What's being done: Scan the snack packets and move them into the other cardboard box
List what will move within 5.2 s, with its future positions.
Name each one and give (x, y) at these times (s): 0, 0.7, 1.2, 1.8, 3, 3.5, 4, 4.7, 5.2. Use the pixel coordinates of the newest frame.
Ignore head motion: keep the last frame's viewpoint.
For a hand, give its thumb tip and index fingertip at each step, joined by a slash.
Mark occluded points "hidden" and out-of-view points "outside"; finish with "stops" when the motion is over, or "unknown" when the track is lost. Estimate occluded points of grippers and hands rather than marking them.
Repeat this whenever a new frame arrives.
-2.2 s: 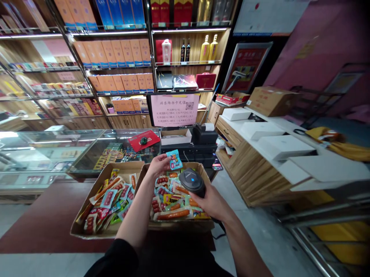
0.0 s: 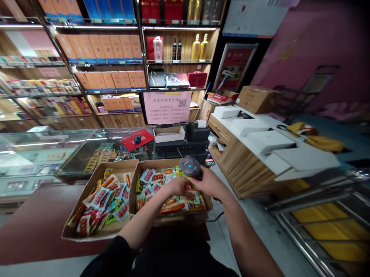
black handheld barcode scanner: (191, 167) (180, 166) (169, 169) hidden (181, 166) (182, 168) (174, 171) (172, 174) (170, 170)
small green snack packet: hidden (159, 162) (152, 162) (149, 162) hidden hidden hidden hidden hidden
left hand: (189, 198)/(190, 193) (164, 164)/(163, 161) (153, 164)/(150, 160) (149, 163)/(147, 160) (172, 170)/(172, 169) (172, 172)/(172, 171) (157, 157)/(155, 158) (154, 157)/(151, 158) (98, 178)/(96, 178)
right hand: (190, 177)/(189, 172) (181, 175)/(179, 169) (172, 181)/(169, 172) unknown

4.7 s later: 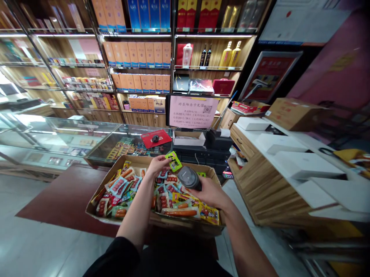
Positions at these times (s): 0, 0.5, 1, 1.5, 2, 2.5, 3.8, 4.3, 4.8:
black handheld barcode scanner: (190, 178) (188, 175) (193, 175) (203, 181) (203, 181) (201, 182) (188, 175) (193, 179) (205, 185)
small yellow snack packet: hidden hidden hidden hidden (175, 169) (182, 162) (123, 174) hidden hidden
left hand: (174, 158)/(170, 159) (122, 168)/(119, 168) (163, 166)/(160, 165) (174, 184)/(178, 178) (177, 168)/(176, 166) (184, 159)/(181, 158) (128, 165)/(126, 165) (164, 166)/(161, 165) (172, 172)/(172, 168)
right hand: (188, 189)/(188, 180) (187, 183)/(188, 179) (191, 185)/(192, 178) (199, 189)/(200, 180) (199, 190)/(200, 182) (196, 190)/(196, 182) (188, 185)/(189, 180) (191, 188)/(192, 180) (202, 194)/(202, 184)

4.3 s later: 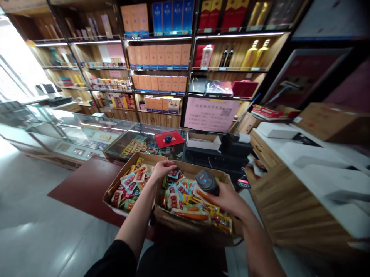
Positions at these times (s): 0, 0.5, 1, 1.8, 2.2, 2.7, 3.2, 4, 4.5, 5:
black handheld barcode scanner: (207, 182) (219, 190) (219, 191) (220, 189) (222, 190) (221, 191) (221, 190) (214, 181) (231, 194) (231, 194)
small blue snack packet: hidden hidden (182, 169) (198, 169) (198, 167) (198, 166) (192, 165) hidden hidden hidden
blue and red snack packet: hidden hidden hidden hidden hidden hidden hidden hidden (199, 184) (197, 176)
left hand: (177, 166)/(175, 165) (184, 173)/(184, 169) (183, 172)/(182, 170) (199, 170)/(197, 166) (202, 166)/(197, 164) (203, 165)/(199, 164) (196, 163)/(192, 162) (175, 165)/(171, 163) (200, 179)/(199, 178) (197, 173)/(194, 174)
right hand: (205, 192)/(206, 184) (216, 199)/(216, 189) (219, 203)/(217, 192) (217, 199)/(217, 189) (216, 199)/(217, 190) (218, 202)/(216, 191) (217, 199)/(217, 191) (214, 191)/(211, 184) (230, 205)/(229, 196) (230, 204)/(229, 197)

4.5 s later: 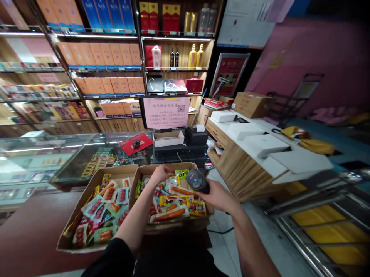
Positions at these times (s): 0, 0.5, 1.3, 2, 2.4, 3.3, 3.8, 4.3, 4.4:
black handheld barcode scanner: (197, 181) (197, 181) (192, 180) (192, 181) (189, 183) (180, 176) (180, 175) (190, 179) (191, 180)
blue and red snack packet: (172, 181) (169, 174) (171, 170) (168, 169) (170, 169) (116, 176) hidden hidden hidden
left hand: (172, 176)/(171, 175) (169, 171)/(166, 172) (175, 162)/(176, 167) (171, 172)/(167, 169) (172, 168)/(168, 169) (119, 173)/(116, 175) (140, 173)/(137, 172) (169, 185)/(172, 178) (168, 188)/(172, 178)
right hand: (198, 191)/(196, 183) (198, 191)/(196, 184) (192, 189)/(190, 181) (192, 191)/(190, 183) (190, 194)/(187, 184) (178, 186)/(178, 179) (180, 184)/(179, 178) (191, 189)/(189, 180) (193, 190)/(190, 182)

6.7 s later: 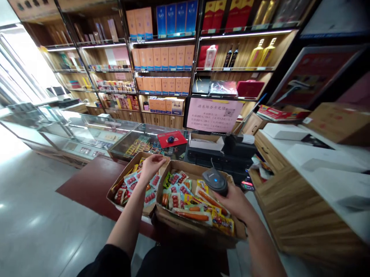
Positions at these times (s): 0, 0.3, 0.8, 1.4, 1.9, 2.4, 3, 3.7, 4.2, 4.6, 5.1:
black handheld barcode scanner: (216, 182) (225, 186) (234, 197) (225, 193) hidden hidden (192, 174) (226, 188) (235, 192) (228, 195) (228, 197)
small yellow snack packet: hidden hidden hidden (197, 175) (193, 165) (194, 165) hidden hidden hidden hidden hidden
long yellow snack packet: hidden hidden hidden hidden hidden hidden hidden (209, 196) (215, 198) (203, 175) (204, 173)
left hand: (166, 161)/(164, 158) (196, 178)/(197, 175) (204, 189)/(204, 181) (197, 178)/(192, 175) (195, 165)/(193, 164) (196, 166)/(193, 164) (149, 161)/(146, 159) (197, 186)/(203, 186) (206, 196)/(210, 195) (201, 177)/(199, 180) (201, 173)/(203, 173)
right hand: (214, 191)/(213, 186) (223, 197)/(221, 190) (234, 208)/(233, 200) (225, 204)/(223, 196) unknown

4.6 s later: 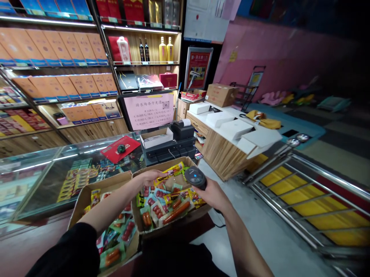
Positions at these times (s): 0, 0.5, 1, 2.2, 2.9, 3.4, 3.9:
black handheld barcode scanner: (195, 178) (196, 179) (193, 177) (193, 163) (200, 171) (190, 180) (186, 182)
small green snack packet: hidden hidden hidden (184, 173) (188, 174) (174, 167) (171, 167)
left hand: (170, 175)/(169, 178) (168, 173)/(169, 170) (165, 172)/(165, 170) (168, 176)/(168, 176) (189, 180)/(187, 170) (174, 171)/(172, 167) (170, 167)/(169, 165)
right hand: (195, 186)/(194, 180) (194, 186)/(194, 179) (191, 185)/(190, 178) (191, 170)/(192, 165) (198, 178)/(199, 172) (188, 188)/(188, 176) (183, 191)/(183, 179)

